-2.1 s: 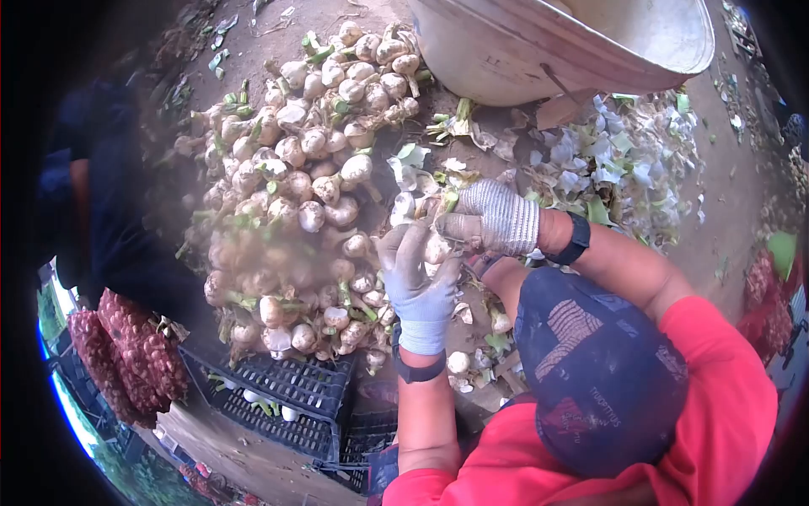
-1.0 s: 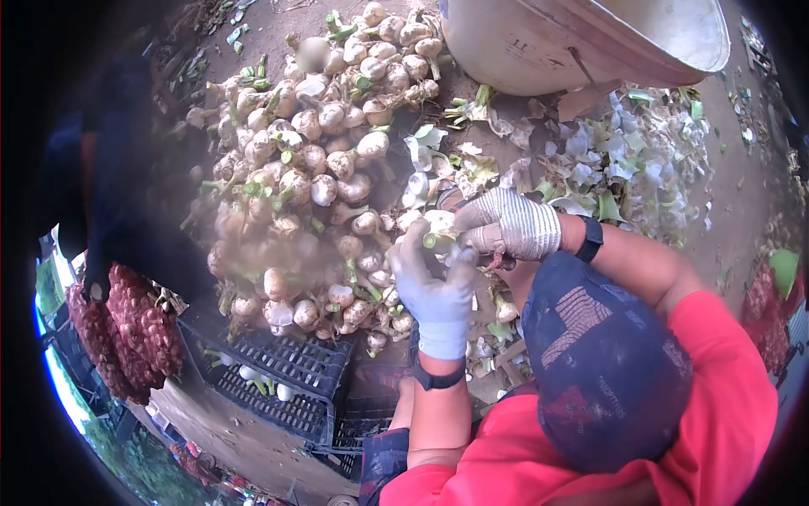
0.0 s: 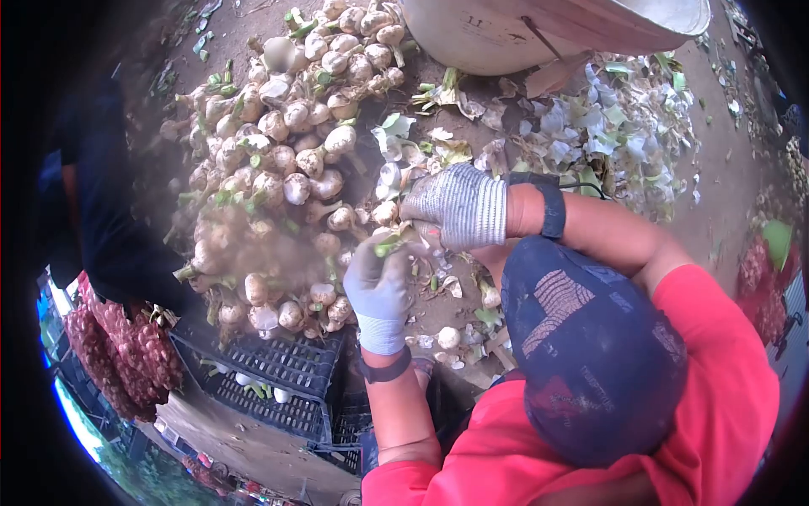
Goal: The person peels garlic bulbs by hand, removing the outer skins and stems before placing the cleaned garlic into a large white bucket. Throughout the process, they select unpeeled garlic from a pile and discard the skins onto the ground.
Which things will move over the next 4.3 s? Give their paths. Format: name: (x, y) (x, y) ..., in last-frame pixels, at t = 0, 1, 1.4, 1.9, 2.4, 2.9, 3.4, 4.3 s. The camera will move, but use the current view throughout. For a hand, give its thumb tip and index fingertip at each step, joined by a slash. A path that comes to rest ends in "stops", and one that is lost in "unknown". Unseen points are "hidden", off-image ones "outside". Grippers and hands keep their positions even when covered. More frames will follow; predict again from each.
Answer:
white garlic bulb: (392, 240) (403, 202) (417, 210) (334, 187) hidden hidden hidden hidden
white garlic bulb: (340, 140) (340, 140) (340, 140) (340, 140) (334, 131) (394, 218) (407, 203) (422, 216)
left hand: (400, 247)/(401, 234) (418, 215)/(409, 201) (411, 223)/(407, 212) (303, 262)/(280, 199) (345, 154)/(339, 123) (416, 228)/(368, 191) (356, 204)/(401, 194) (417, 204)/(434, 198)
right hand: (425, 236)/(421, 220) (437, 217)/(435, 199) (440, 199)/(440, 187) (537, 190)/(531, 182) (429, 155)/(420, 147) (400, 185)/(405, 193) (424, 186)/(415, 192) (440, 209)/(428, 194)

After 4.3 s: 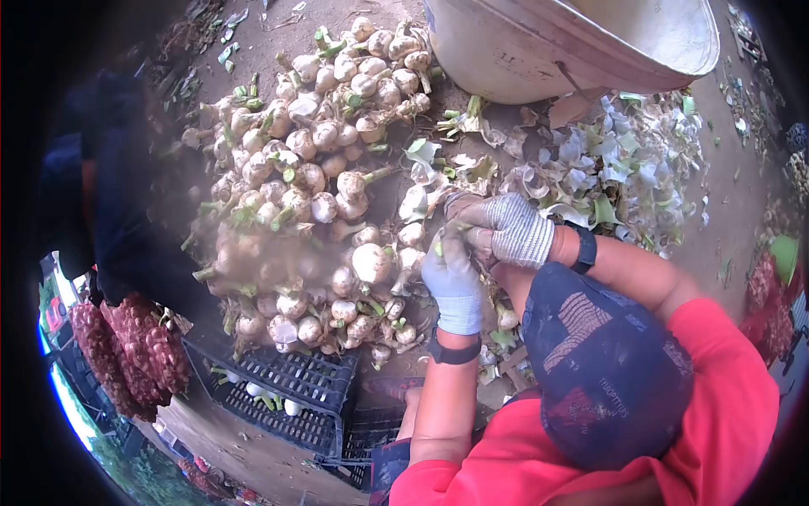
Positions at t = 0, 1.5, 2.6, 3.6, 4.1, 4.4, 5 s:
white garlic bulb: (450, 240) (562, 230) hidden hidden hidden hidden hidden
small white garlic bulb: hidden hidden (440, 201) (459, 199) (452, 209) (465, 200) (475, 201)
small red-handled knife: hidden hidden (494, 202) (511, 207) (508, 207) (506, 207) (515, 214)
left hand: (446, 229)/(461, 224) (528, 298)/(559, 269) (451, 207)/(421, 179) (454, 211)/(437, 179) (436, 199)/(443, 183) (475, 212)/(455, 174) (486, 226)/(473, 180)
right hand: (467, 234)/(455, 220) (516, 180)/(521, 172) (458, 174)/(444, 170) (474, 188)/(460, 190) (485, 204)/(468, 197) (487, 180)/(465, 175) (497, 188)/(486, 183)

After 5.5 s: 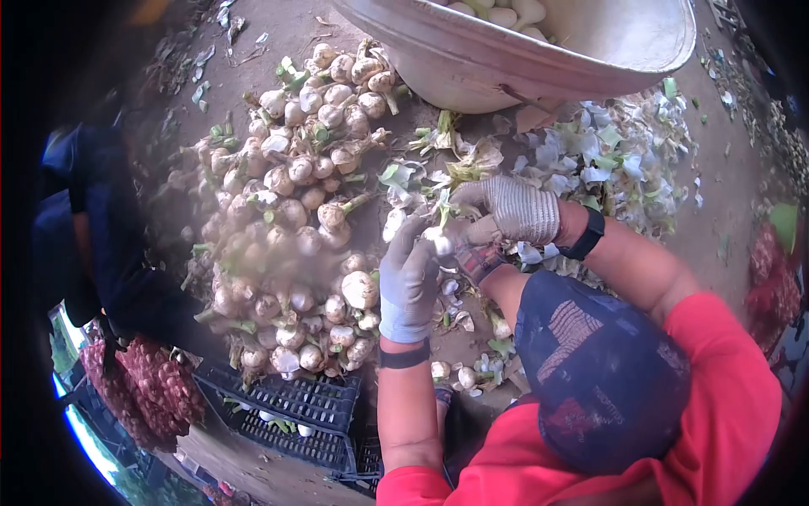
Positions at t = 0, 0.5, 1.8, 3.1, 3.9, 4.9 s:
small white garlic bulb: (439, 240) (438, 249) (414, 248) hidden hidden hidden
large white garlic bulb: hidden hidden hidden (368, 220) (387, 265) (412, 264)
left hand: (426, 247)/(434, 218) (426, 264)/(419, 225) (416, 259)/(406, 233) (340, 233)/(345, 204) (411, 276)/(351, 239) (364, 271)/(397, 232)
right hand: (463, 234)/(448, 218) (463, 219)/(451, 226) (446, 257)/(442, 241) (406, 178)/(389, 172) (403, 233)/(404, 246) (436, 245)/(422, 241)

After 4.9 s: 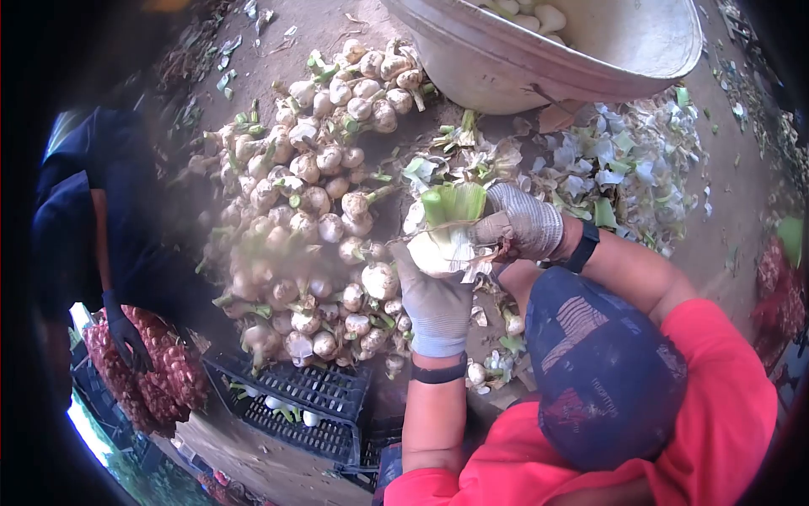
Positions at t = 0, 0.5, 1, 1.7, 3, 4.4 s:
large white garlic bulb: (439, 248) (430, 231) (439, 238) (379, 275) hidden hidden
long-stemmed garlic bulb: (383, 119) (383, 119) (383, 119) (383, 119) (386, 111) (427, 228)
left hand: (393, 252)/(426, 217) (391, 255)/(407, 219) (421, 231)/(418, 204) (334, 283)/(348, 219) (361, 223)/(353, 212) (378, 266)/(390, 242)
right hand: (462, 231)/(448, 228) (464, 275)/(452, 268) (471, 248)/(466, 218) (561, 286)/(560, 287) (391, 143)/(380, 109) (462, 242)/(457, 240)

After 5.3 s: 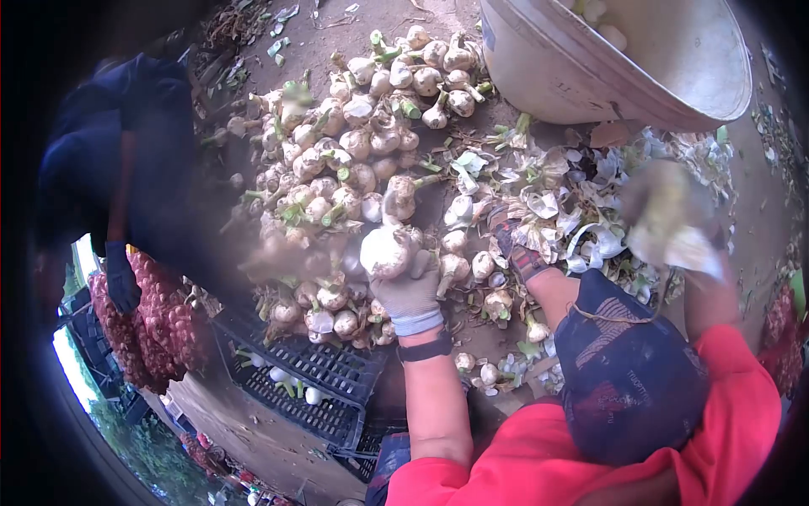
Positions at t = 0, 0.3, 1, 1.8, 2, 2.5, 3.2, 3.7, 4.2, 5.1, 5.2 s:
long-stemmed garlic bulb: (387, 252) (470, 243) (477, 252) (491, 244) (461, 235) (483, 232) (370, 334) (305, 389) stops
white garlic bulb: hidden hidden (468, 208) (468, 208) (468, 208) (468, 208) (465, 209) (486, 235) (489, 251) (489, 218) (505, 212)
small red-handled knife: hidden hidden hidden hidden (500, 227) hidden hidden (521, 242) (546, 268) hidden hidden
left hand: (369, 253)/(380, 237) (499, 245)/(470, 227) (475, 246)/(467, 227) (474, 235)/(464, 218) (431, 232)/(449, 210) (462, 231)/(488, 220) (342, 356)/(293, 357) (507, 248)/(464, 212) (461, 235)/(493, 219) (448, 225)/(474, 200) (476, 218)/(492, 196)
right hand: (604, 222)/(591, 197) (503, 252)/(478, 215) (516, 254)/(510, 254) (506, 253)/(484, 220) (512, 240)/(498, 210) (508, 242)/(507, 228) (485, 229)/(467, 223) (497, 217)/(489, 217) (523, 245)/(506, 243) (552, 214)/(541, 174) (529, 239)/(516, 197)

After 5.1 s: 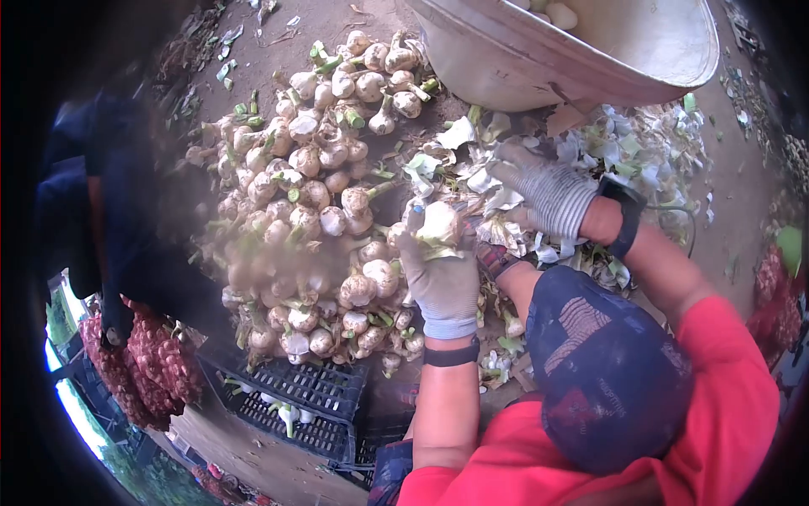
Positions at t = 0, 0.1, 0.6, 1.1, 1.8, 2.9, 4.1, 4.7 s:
white garlic bulb: (437, 225) (456, 216) (463, 211) (463, 204) (423, 267) hidden hidden hidden
green-stemmed garlic bulb: (354, 200) (354, 200) (354, 200) (354, 200) (354, 200) (357, 198) (438, 244) (437, 258)
left hand: (396, 238)/(421, 208) (426, 225)/(442, 200) (431, 207)/(455, 189) (453, 204)/(441, 186) (400, 261)/(412, 217) (374, 206)/(347, 182) (452, 257)/(417, 241) (398, 255)/(412, 253)
right hand: (509, 210)/(492, 169) (486, 239)/(466, 198) (484, 232)/(467, 211) (486, 220)/(485, 196) (553, 249)/(543, 245) (455, 199)/(443, 201) (477, 244)/(462, 241) (542, 186)/(532, 162)

